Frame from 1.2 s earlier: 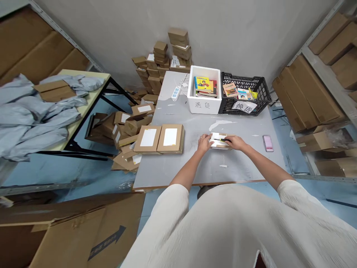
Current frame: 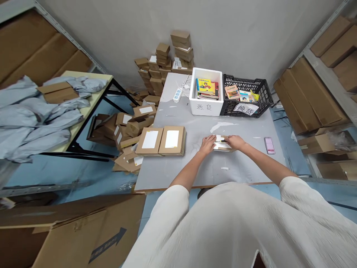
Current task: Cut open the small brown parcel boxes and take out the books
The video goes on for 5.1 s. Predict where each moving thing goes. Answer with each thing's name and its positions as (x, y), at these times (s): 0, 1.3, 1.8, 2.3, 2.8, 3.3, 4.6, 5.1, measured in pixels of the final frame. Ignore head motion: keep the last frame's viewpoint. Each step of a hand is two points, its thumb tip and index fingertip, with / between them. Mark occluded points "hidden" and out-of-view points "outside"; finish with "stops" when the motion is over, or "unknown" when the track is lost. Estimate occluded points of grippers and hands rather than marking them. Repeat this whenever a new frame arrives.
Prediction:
black and yellow utility knife: (226, 140) (241, 142) (240, 141) (246, 142) (250, 144) (245, 147) (246, 149) (246, 150)
left hand: (215, 145)/(219, 137) (220, 149)/(221, 143) (220, 150)/(221, 142) (219, 150)/(221, 142) (227, 151)/(228, 143) (227, 151)/(230, 144) (231, 144)/(231, 140) (231, 142)/(230, 143)
right hand: (226, 142)/(225, 142) (241, 143)/(240, 143) (240, 142)/(238, 142) (248, 143)/(247, 144) (252, 146)/(250, 146) (244, 148)/(245, 150) (248, 151)/(244, 147) (247, 153)/(243, 148)

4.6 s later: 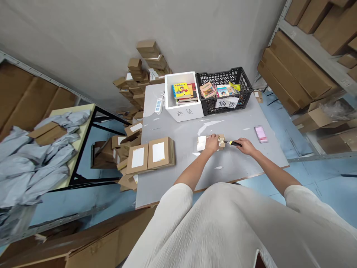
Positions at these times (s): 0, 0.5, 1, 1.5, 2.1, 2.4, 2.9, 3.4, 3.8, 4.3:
black and yellow utility knife: (235, 144) (235, 145) (233, 145) (236, 139) (219, 139) (222, 148) (227, 140) (227, 145) (230, 145) (231, 139)
left hand: (219, 142)/(219, 138) (218, 140)/(218, 141) (219, 142)/(219, 142) (218, 143)/(219, 142) (208, 149)/(208, 148) (212, 145)/(210, 141) (214, 150)/(216, 139) (215, 149)/(216, 143) (216, 150)/(216, 143) (215, 152)/(217, 142)
right hand: (237, 146)/(233, 142) (237, 147)/(233, 143) (234, 147)/(231, 142) (238, 142)/(236, 136) (220, 143)/(218, 140) (218, 147)/(219, 146) (225, 141)/(227, 140) (222, 145)/(225, 143) (225, 143)/(227, 142) (232, 141)/(232, 142)

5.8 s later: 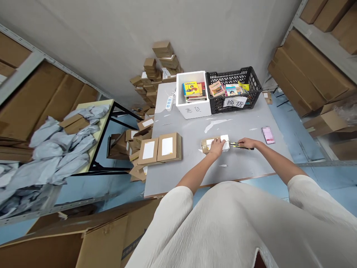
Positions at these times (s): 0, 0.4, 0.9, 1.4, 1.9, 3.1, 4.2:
black and yellow utility knife: (239, 144) (244, 143) (236, 145) (236, 143) (236, 140) (247, 138) (232, 148)
left hand: (220, 150)/(224, 143) (220, 145)/(222, 138) (218, 143)/(220, 137) (218, 145)/(220, 136) (217, 145)/(219, 135) (217, 146)/(217, 141) (209, 148)/(202, 138)
right hand: (237, 147)/(241, 148) (241, 143)/(243, 145) (237, 147)/(233, 143) (237, 145)/(234, 141) (236, 144)/(234, 141) (245, 145)/(247, 143) (230, 139)/(229, 133)

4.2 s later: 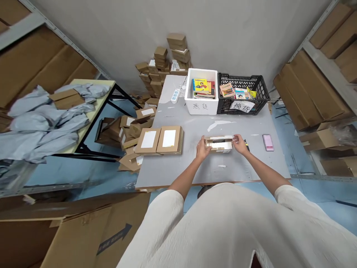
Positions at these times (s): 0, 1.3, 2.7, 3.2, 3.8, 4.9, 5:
small brown parcel box: (219, 144) (220, 146) (220, 145) (220, 146) (220, 145) (209, 130) (209, 130)
left hand: (211, 147)/(205, 136) (210, 154)/(213, 148) (208, 154)/(209, 138) (210, 155)/(209, 138) (210, 156)/(208, 139) (203, 142)/(198, 131) (202, 140)/(199, 133)
right hand: (233, 141)/(233, 135) (227, 141)/(228, 135) (238, 144)/(238, 137) (216, 143)/(214, 142) (218, 144)/(215, 144) (227, 140)/(223, 137) (227, 144)/(223, 142)

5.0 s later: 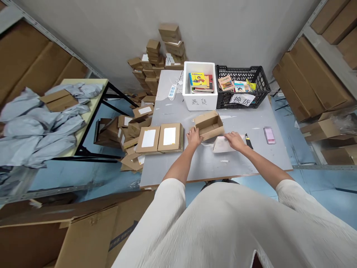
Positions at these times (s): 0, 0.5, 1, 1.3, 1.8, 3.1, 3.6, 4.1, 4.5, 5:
small brown parcel box: (209, 126) (208, 125) (209, 124) (209, 123) (207, 115) stops
left hand: (203, 136)/(199, 129) (201, 136)/(197, 128) (202, 138)/(196, 124) (205, 136)/(199, 125) (204, 124)/(195, 114) (219, 152)/(213, 146) (219, 150)/(219, 144) (220, 158)/(220, 150) (220, 156)/(221, 152) (223, 147)/(223, 144)
right hand: (229, 139)/(224, 137) (226, 138)/(224, 137) (223, 131)/(222, 123) (221, 131)/(217, 126) (217, 125)/(218, 118) (233, 147)/(234, 142) (231, 149)/(229, 145) (230, 151)/(230, 149) (233, 147)/(232, 148) (227, 144)/(230, 145)

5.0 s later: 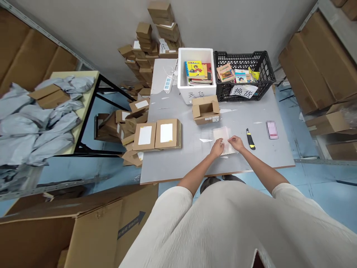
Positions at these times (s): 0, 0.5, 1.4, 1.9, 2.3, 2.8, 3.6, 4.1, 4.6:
clear plastic book wrapper: (223, 140) (210, 139) (201, 143) (201, 141) (201, 141) (201, 141) (218, 141) (207, 146) (209, 146)
left hand: (223, 143)/(223, 139) (212, 148)/(215, 141) (208, 147)/(205, 141) (208, 144)/(209, 142) (208, 143)/(210, 142) (199, 135)/(200, 134) (215, 141)/(217, 140) (206, 144)/(201, 138) (211, 145)/(211, 139)
right hand: (227, 140)/(230, 141) (217, 146)/(215, 145) (231, 146)/(232, 141) (229, 145)/(233, 143) (227, 145)/(233, 142) (229, 140)/(232, 139) (220, 141)/(220, 138) (211, 147)/(209, 139) (214, 142)/(209, 141)

